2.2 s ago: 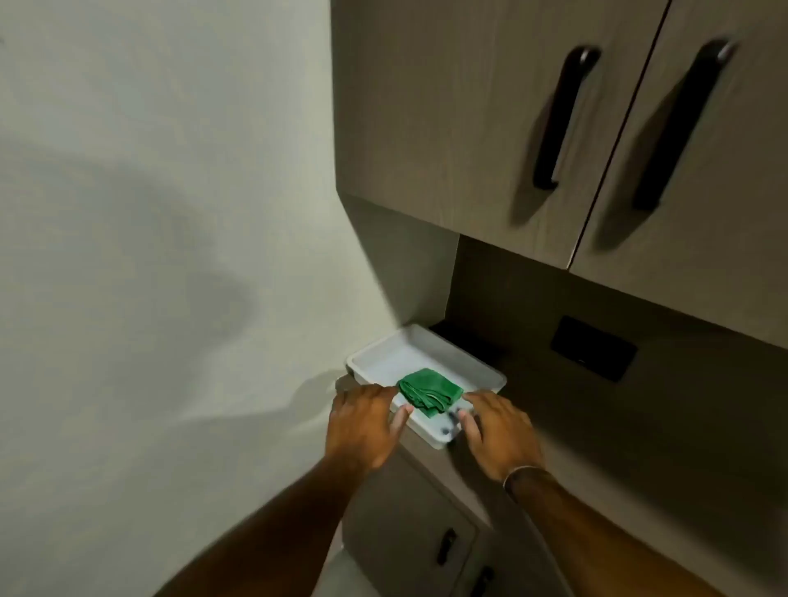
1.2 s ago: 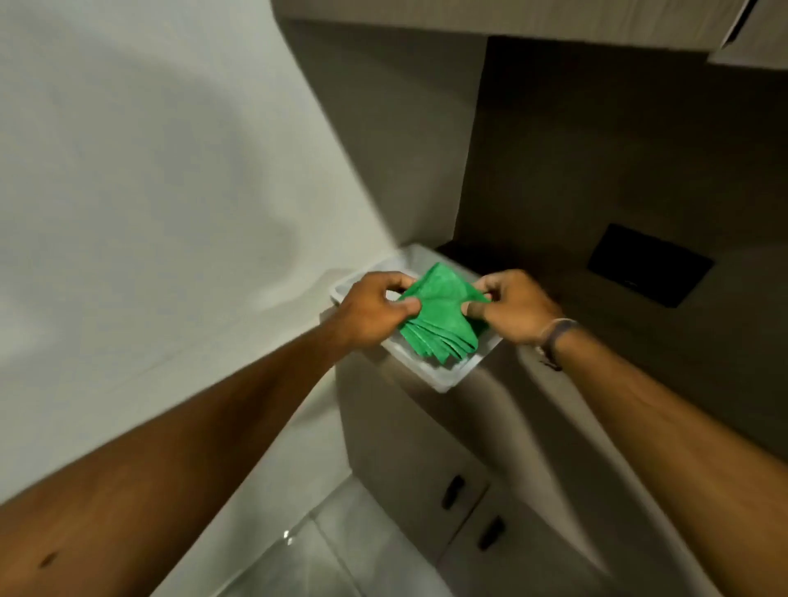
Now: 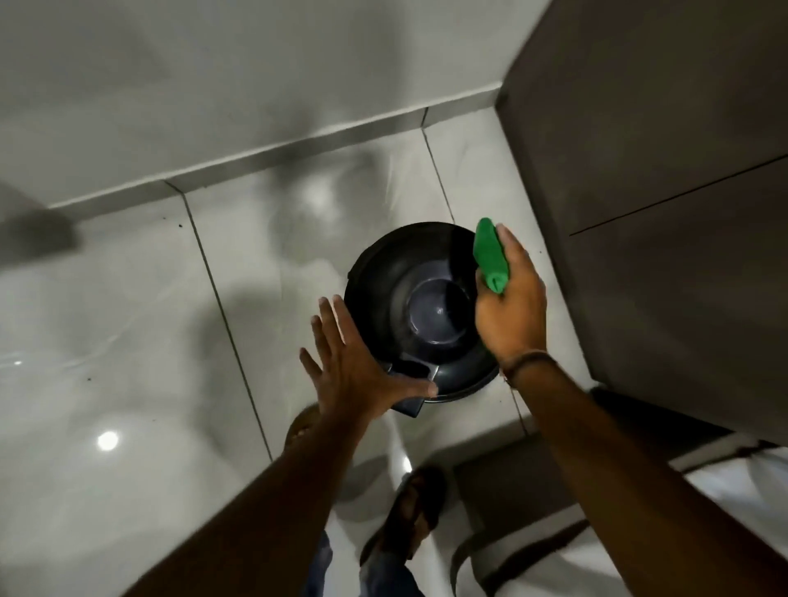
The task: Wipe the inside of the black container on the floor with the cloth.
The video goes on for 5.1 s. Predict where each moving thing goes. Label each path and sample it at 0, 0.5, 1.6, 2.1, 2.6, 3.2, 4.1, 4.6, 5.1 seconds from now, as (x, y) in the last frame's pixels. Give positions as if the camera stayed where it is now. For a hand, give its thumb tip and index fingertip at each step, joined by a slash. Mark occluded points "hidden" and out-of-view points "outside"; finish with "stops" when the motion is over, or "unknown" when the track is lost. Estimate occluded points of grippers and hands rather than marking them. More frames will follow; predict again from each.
green folded cloth: (490, 256) (437, 241) (441, 344) (466, 346) (399, 247) (507, 312) (424, 362) (439, 248) (389, 272)
round black container: (430, 311) (433, 313) (429, 307) (431, 308) (430, 310) (429, 309) (431, 308) (389, 313) (400, 353)
left hand: (440, 388)/(339, 299) (443, 390)/(337, 306) (444, 386)/(343, 307) (445, 389)/(345, 303) (447, 393)/(352, 307) (450, 388)/(348, 307) (425, 373)/(343, 313) unknown
right hand: (482, 280)/(498, 233) (403, 254)/(416, 224) (426, 373)/(418, 330) (457, 379)/(446, 325) (368, 280)/(369, 252) (495, 307)/(525, 298) (404, 399)/(389, 357) (422, 260)/(425, 224) (385, 294)/(366, 261)

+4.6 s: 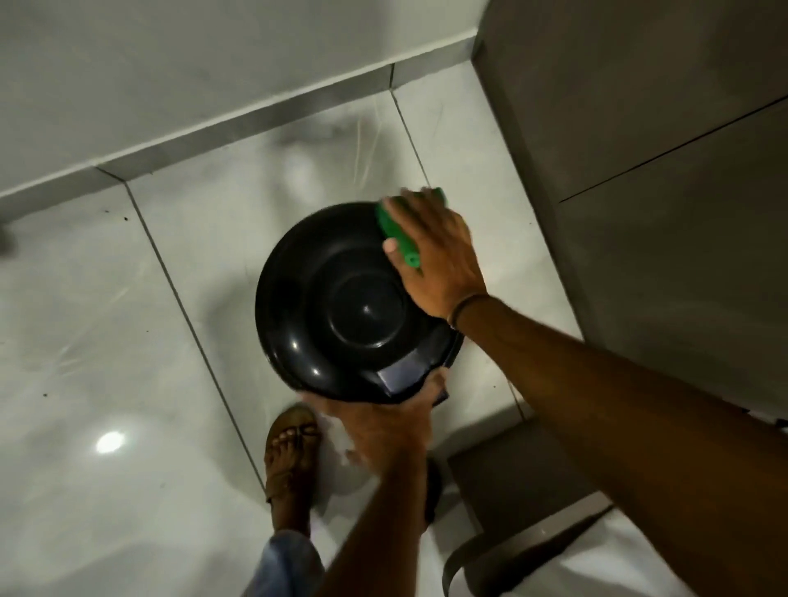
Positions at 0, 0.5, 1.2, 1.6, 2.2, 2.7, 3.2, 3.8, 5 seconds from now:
green folded cloth: (408, 224) (351, 257) (315, 322) (405, 280) (479, 388) (485, 305) (391, 259) (465, 358) (414, 391)
round black container: (359, 303) (340, 355) (334, 360) (342, 364) (353, 371) (345, 358) (344, 362) (348, 368) (366, 365)
right hand: (388, 240)/(390, 197) (348, 283)/(322, 246) (295, 379)/(275, 332) (368, 282)/(392, 248) (468, 350)/(489, 354) (474, 300)/(489, 304) (333, 278)/(355, 243) (432, 387)/(446, 330) (375, 362)/(430, 350)

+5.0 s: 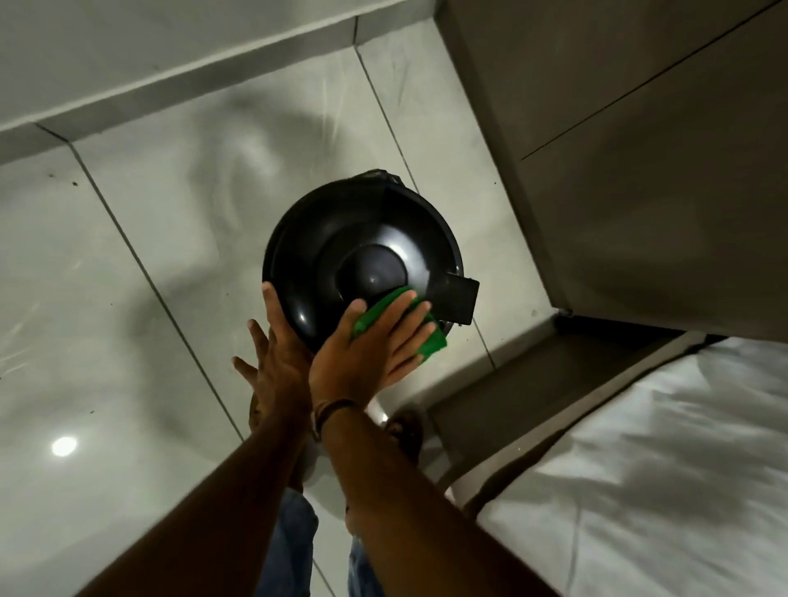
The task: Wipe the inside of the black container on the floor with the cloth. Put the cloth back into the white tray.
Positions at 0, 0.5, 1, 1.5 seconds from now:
green folded cloth: (399, 326) (722, 128) hidden hidden
round black container: (363, 275) (372, 250) hidden hidden

